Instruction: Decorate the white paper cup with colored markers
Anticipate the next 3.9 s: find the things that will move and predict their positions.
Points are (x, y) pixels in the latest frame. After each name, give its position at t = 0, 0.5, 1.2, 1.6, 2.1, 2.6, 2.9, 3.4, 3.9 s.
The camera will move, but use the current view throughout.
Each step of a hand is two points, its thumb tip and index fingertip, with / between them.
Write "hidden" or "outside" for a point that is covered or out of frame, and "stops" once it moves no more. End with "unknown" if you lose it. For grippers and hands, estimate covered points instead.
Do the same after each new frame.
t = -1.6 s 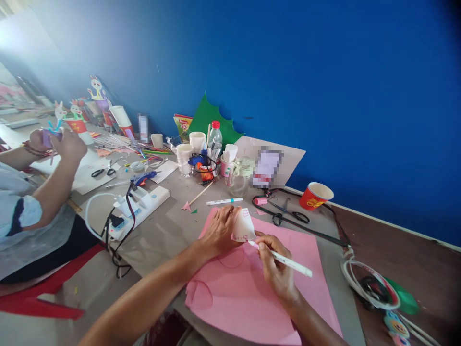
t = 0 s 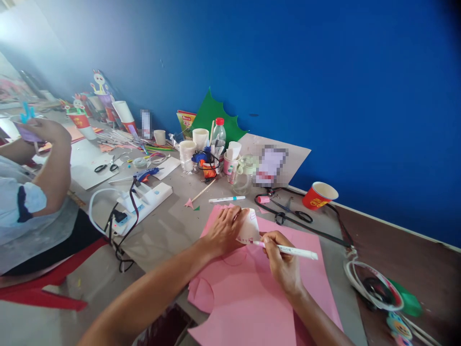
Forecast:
white marker with pink tip: (287, 250) (283, 254) (287, 251) (291, 248) (288, 250) (288, 251) (295, 251) (290, 255) (281, 261)
right hand: (265, 237)/(264, 248) (263, 240)/(259, 249) (267, 238)/(263, 248) (269, 236)/(266, 246) (267, 237)/(264, 249) (267, 237)/(264, 248) (281, 234)/(272, 229) (276, 235)/(268, 225) (262, 244)/(257, 246)

